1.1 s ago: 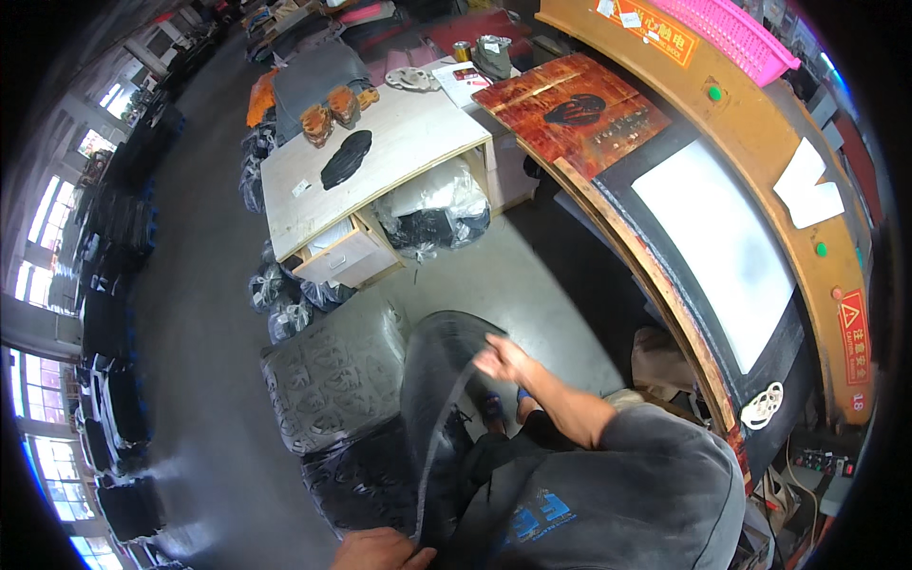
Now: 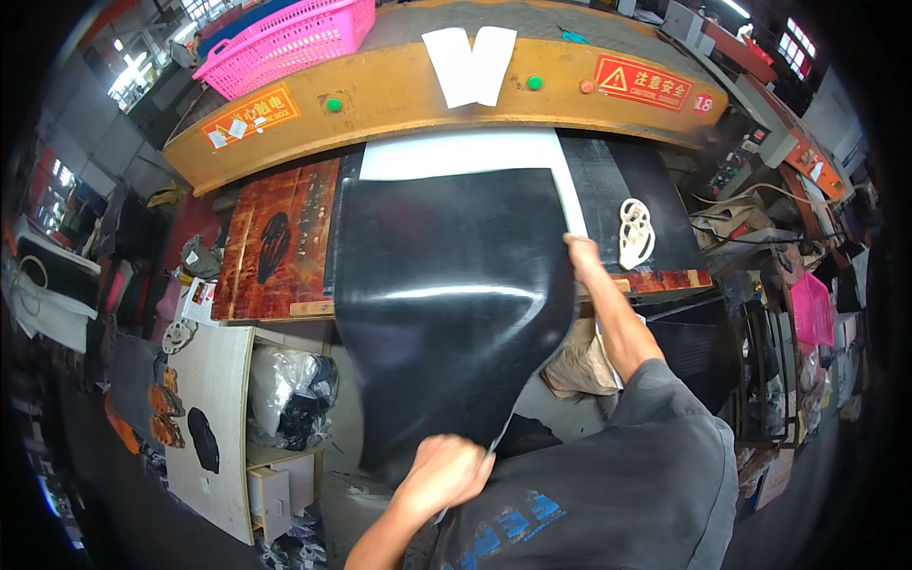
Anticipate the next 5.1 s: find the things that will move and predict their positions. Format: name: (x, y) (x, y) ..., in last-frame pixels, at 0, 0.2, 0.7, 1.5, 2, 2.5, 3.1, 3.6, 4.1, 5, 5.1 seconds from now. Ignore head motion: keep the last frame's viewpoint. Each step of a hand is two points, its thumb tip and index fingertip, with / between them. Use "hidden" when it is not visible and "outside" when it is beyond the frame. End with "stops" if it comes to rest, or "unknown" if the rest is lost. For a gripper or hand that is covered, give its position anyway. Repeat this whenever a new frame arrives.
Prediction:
black rubber sheet: (453, 306) (470, 281) (486, 287) (460, 221) (472, 192) (469, 186) (413, 173) stops
white sole-shaped cutting die: (636, 234) (636, 234) (636, 234) (636, 234) (636, 234) (645, 256) (446, 200) (412, 197) (381, 214) (391, 160) (391, 160)
wooden sliding press table with cutting mat: (442, 242) (442, 242) (442, 242) (442, 242) (442, 242) (442, 242) (442, 242) (442, 242) (442, 242) (391, 197) (392, 198)
left hand: (488, 458)/(464, 470) (538, 423)/(516, 436) (401, 339)/(392, 329) (356, 247)/(351, 255) (360, 216)/(350, 221) (361, 232)/(347, 225) (392, 243)/(392, 210) (395, 246)/(391, 218) (372, 254)/(362, 228) (362, 226)/(346, 233) (362, 229)/(346, 236)
right hand: (563, 233)/(561, 238) (586, 292)/(582, 290) (601, 327)/(595, 331) (582, 234)/(584, 236) (567, 201)/(579, 207) (631, 253)/(656, 233) (442, 209)/(463, 181) (410, 205)/(430, 172) (374, 220)/(394, 188) (400, 187)/(420, 170) (399, 185)/(418, 168)

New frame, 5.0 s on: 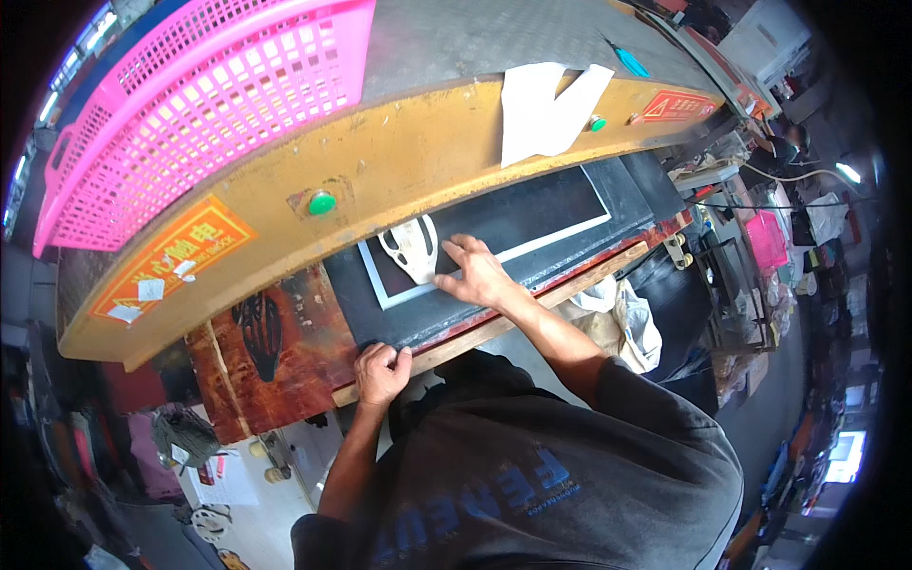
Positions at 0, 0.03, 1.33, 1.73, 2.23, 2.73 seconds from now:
wooden sliding press table with cutting mat: (420, 292) (422, 293) (432, 291) (461, 231) (410, 258) (435, 268)
left hand: (406, 350)/(390, 367) (407, 353)/(391, 369) (412, 350)/(413, 340) (395, 287)/(392, 291) (385, 274)/(382, 274) (406, 310)/(403, 307)
right hand: (439, 283)/(448, 245) (436, 282)/(446, 243) (499, 244)/(506, 221) (576, 154)/(589, 138) (469, 238)/(474, 239) (492, 267)/(497, 267)

